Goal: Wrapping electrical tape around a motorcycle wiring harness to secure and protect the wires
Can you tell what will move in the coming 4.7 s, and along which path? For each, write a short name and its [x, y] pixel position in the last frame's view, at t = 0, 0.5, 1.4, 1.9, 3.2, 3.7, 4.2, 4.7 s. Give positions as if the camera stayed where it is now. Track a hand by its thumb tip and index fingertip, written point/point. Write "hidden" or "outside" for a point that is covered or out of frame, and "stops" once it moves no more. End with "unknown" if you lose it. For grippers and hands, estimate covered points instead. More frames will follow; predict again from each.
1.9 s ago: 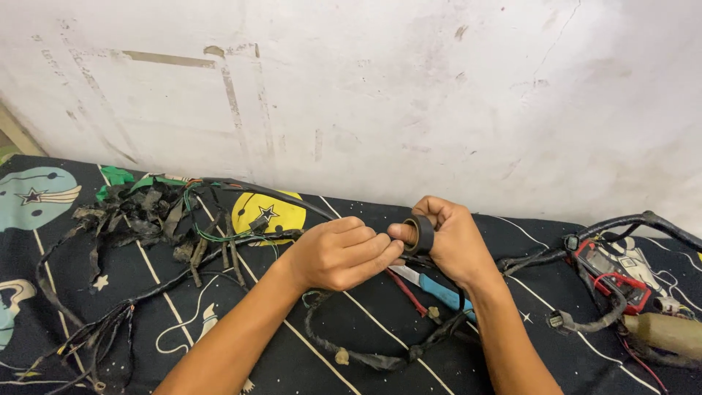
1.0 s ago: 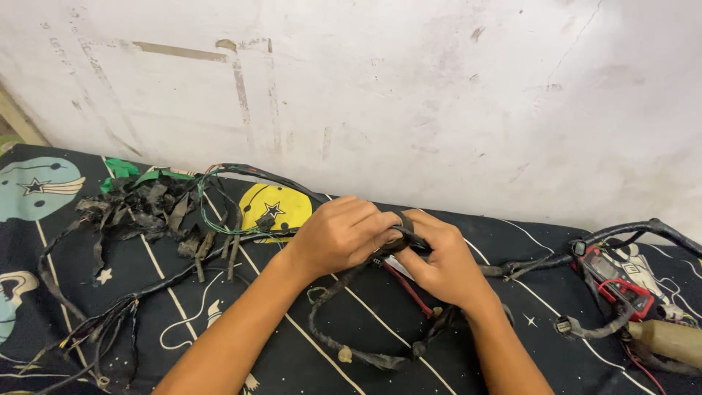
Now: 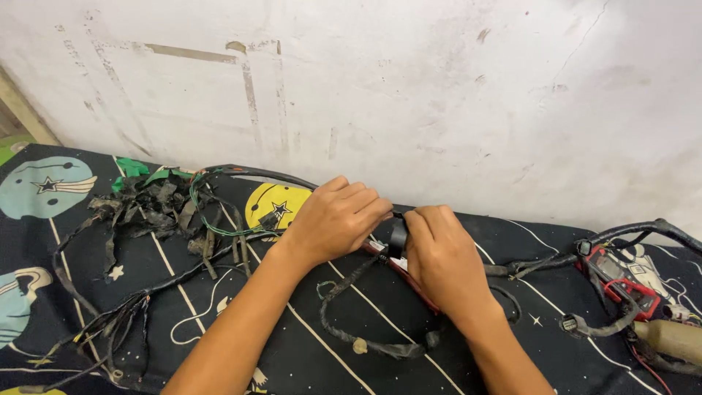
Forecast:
black electrical tape roll: [398, 237] [438, 233] [429, 238] [416, 247] [402, 218] [402, 222] [395, 211] [400, 202]
black motorcycle wiring harness: [398, 216] [412, 239] [423, 257] [425, 255] [420, 210] [423, 205] [416, 207] [418, 219]
left hand: [388, 213]/[383, 209] [401, 235]/[405, 226] [412, 259]/[413, 251] [416, 248]/[416, 238] [410, 223]/[394, 222] [404, 215]/[378, 191] [399, 211]/[376, 214] [406, 229]/[377, 168]
right hand: [420, 230]/[406, 216] [427, 226]/[429, 246] [409, 237]/[422, 273] [396, 250]/[399, 264] [424, 213]/[416, 218] [428, 207]/[421, 190] [416, 212]/[411, 198] [416, 219]/[410, 208]

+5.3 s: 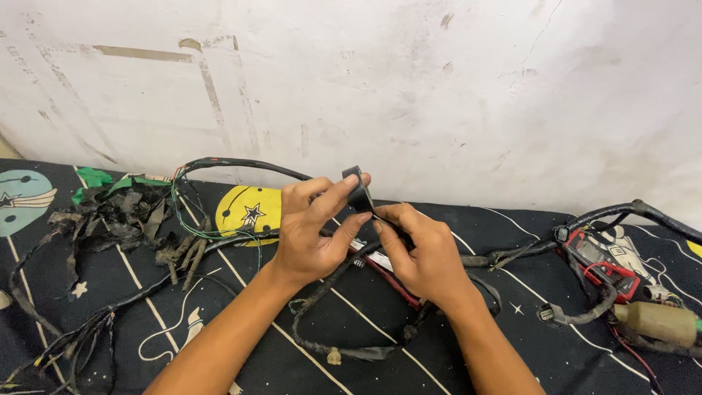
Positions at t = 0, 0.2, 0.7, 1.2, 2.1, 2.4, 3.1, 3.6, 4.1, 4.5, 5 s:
black electrical tape roll: [358, 190] [358, 185] [354, 177] [358, 190] [374, 199] [372, 203] [368, 213] [364, 217] [372, 220] [391, 203] [389, 201]
black motorcycle wiring harness: [382, 221] [382, 223] [385, 227] [378, 232] [395, 209] [394, 212] [390, 210] [390, 207] [392, 201] [402, 212] [398, 224]
left hand: [368, 214]/[351, 179] [371, 208]/[359, 174] [338, 211]/[375, 197] [331, 219]/[374, 184] [378, 219]/[365, 198] [377, 221]/[367, 211] [376, 225]/[364, 220] [375, 227]/[358, 230] [374, 226]/[354, 237] [378, 234]/[384, 205] [366, 240]/[394, 204]
right hand: [377, 223]/[373, 215] [379, 229]/[372, 219] [370, 235]/[382, 210] [368, 234]/[364, 220] [391, 211]/[389, 198] [388, 215]/[389, 206] [394, 214]/[389, 209] [391, 205]/[387, 201] [393, 200]/[392, 197] [399, 211]/[394, 213] [397, 223]/[388, 227]

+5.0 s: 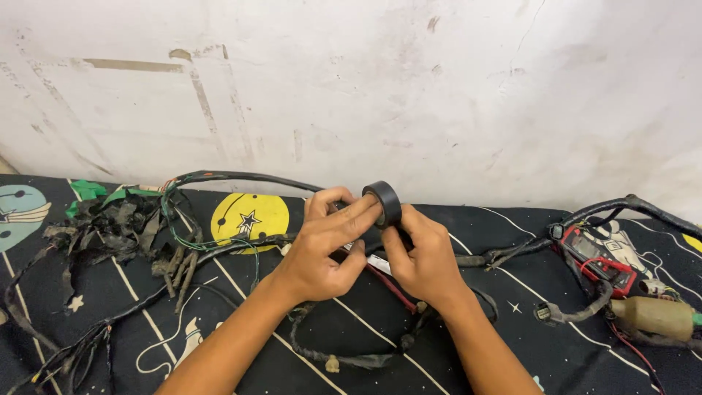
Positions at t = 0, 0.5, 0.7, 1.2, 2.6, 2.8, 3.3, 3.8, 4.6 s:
black electrical tape roll: [382, 204] [366, 200] [365, 200] [366, 204] [367, 213] [369, 215] [370, 217] [368, 221] [350, 210]
black motorcycle wiring harness: [392, 226] [382, 232] [381, 234] [380, 235] [389, 206] [391, 207] [390, 206] [388, 204] [381, 204]
left hand: [360, 243]/[386, 207] [341, 228]/[368, 205] [348, 230]/[368, 206] [365, 233]/[362, 214] [367, 249]/[345, 239] [378, 233]/[366, 211] [381, 237]/[365, 227] [378, 233]/[356, 238] [329, 224]/[352, 222]
right hand: [390, 225]/[382, 230] [376, 230]/[371, 228] [377, 232]/[369, 231] [379, 234]/[371, 232] [389, 210]/[385, 201] [392, 209]/[387, 201] [390, 205]/[386, 197] [388, 206]/[384, 196] [383, 206]/[378, 204]

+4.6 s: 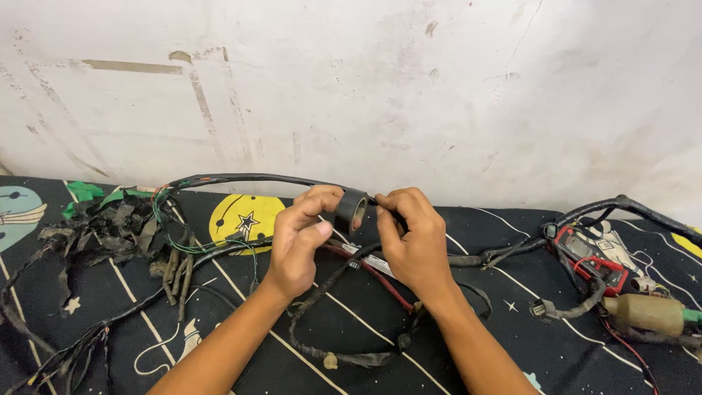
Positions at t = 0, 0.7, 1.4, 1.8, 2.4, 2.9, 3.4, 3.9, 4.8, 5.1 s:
black electrical tape roll: [351, 210] [363, 186] [355, 178] [338, 223] [358, 220] [357, 221] [364, 202] [367, 193] [357, 199] [359, 195]
black motorcycle wiring harness: [381, 204] [378, 218] [368, 225] [363, 223] [380, 211] [382, 206] [382, 204] [382, 216] [369, 218] [363, 218]
left hand: [330, 224]/[353, 222] [336, 247]/[361, 182] [332, 231]/[356, 166] [340, 232]/[356, 177] [367, 224]/[348, 213] [366, 224]/[356, 212] [355, 216]/[345, 180] [342, 236]/[350, 160] [358, 220]/[355, 184] [353, 219]/[358, 178]
right hand: [383, 207]/[377, 204] [378, 223]/[369, 219] [358, 234]/[356, 213] [365, 227]/[357, 214] [380, 214]/[378, 205] [388, 209]/[375, 200] [382, 206]/[373, 198] [379, 216]/[368, 212] [375, 219]/[365, 208] [360, 221]/[357, 205]

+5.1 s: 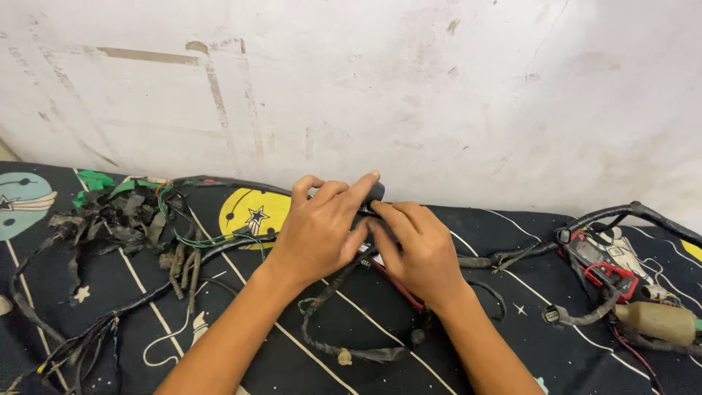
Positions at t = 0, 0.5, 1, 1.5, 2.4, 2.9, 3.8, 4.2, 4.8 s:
black electrical tape roll: [374, 194] [378, 202] [375, 210] [379, 218] [366, 180] [371, 180] [369, 213] [366, 207] [369, 214]
black motorcycle wiring harness: [377, 217] [397, 203] [397, 207] [403, 195] [382, 212] [387, 224] [394, 207] [388, 208] [392, 200]
left hand: [367, 218]/[375, 177] [384, 216]/[371, 190] [386, 219]/[373, 218] [379, 223]/[363, 237] [353, 222]/[361, 165] [344, 225]/[363, 173] [372, 213]/[359, 205] [376, 213]/[365, 209] [369, 218]/[356, 232]
right hand: [374, 221]/[372, 204] [402, 204]/[394, 194] [397, 210]/[391, 202] [406, 197]/[403, 192] [379, 217]/[377, 217] [381, 230]/[383, 207] [390, 209]/[387, 195] [386, 212]/[382, 205] [393, 203]/[391, 199]

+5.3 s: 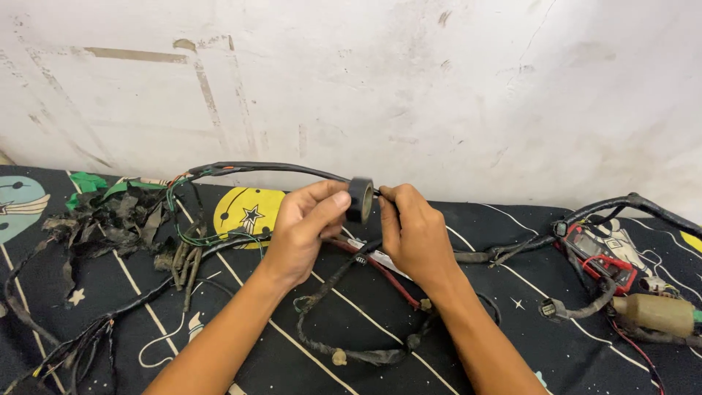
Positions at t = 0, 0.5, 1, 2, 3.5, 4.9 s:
black electrical tape roll: [360, 200] [359, 169] [341, 191] [352, 213] [366, 208] [339, 187]
black motorcycle wiring harness: [382, 194] [373, 203] [361, 226] [375, 210] [384, 189] [354, 222]
left hand: [349, 197]/[361, 192] [342, 221]/[357, 163] [319, 206]/[347, 192] [326, 212]/[343, 193] [364, 215]/[349, 215] [314, 201]/[314, 176]
right hand: [382, 199]/[382, 196] [373, 210]/[372, 208] [361, 231]/[358, 228] [369, 213]/[365, 202] [386, 191]/[383, 188] [352, 227]/[343, 215]

